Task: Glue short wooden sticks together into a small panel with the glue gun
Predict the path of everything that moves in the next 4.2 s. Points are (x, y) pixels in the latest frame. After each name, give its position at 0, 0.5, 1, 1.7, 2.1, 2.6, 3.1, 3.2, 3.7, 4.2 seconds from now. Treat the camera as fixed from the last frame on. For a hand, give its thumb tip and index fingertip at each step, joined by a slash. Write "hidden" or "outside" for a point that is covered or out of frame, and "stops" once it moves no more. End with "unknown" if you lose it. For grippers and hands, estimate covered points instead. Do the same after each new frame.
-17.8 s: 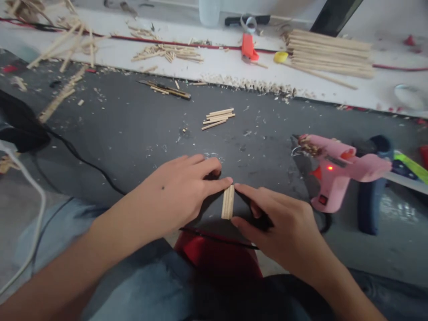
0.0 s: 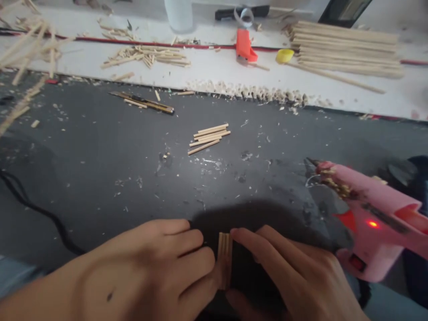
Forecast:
small panel of glued wooden sticks: (224, 259) (224, 258) (224, 263) (225, 267) (226, 265) (226, 264) (223, 267) (223, 272) (247, 282) (240, 264)
right hand: (247, 269)/(231, 243) (239, 272)/(230, 241) (238, 276)/(232, 239) (248, 286)/(236, 251) (252, 279)/(240, 259) (255, 276)/(242, 258) (258, 281)/(246, 266) (259, 281)/(248, 265) (292, 306)/(280, 285) (276, 306)/(251, 297)

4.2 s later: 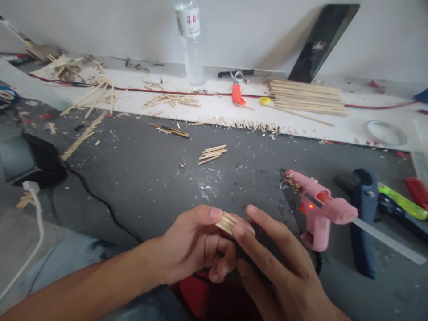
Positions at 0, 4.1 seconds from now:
left hand: (220, 211)/(248, 243) (234, 212)/(240, 211)

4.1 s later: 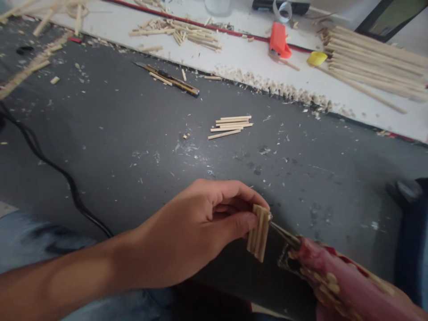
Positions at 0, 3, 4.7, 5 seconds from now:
small panel of glued wooden sticks: (259, 233) (257, 216) (193, 133) (160, 129)
left hand: (261, 217)/(270, 218) (259, 198)/(268, 197) (201, 111)/(200, 110) (163, 106)/(168, 103)

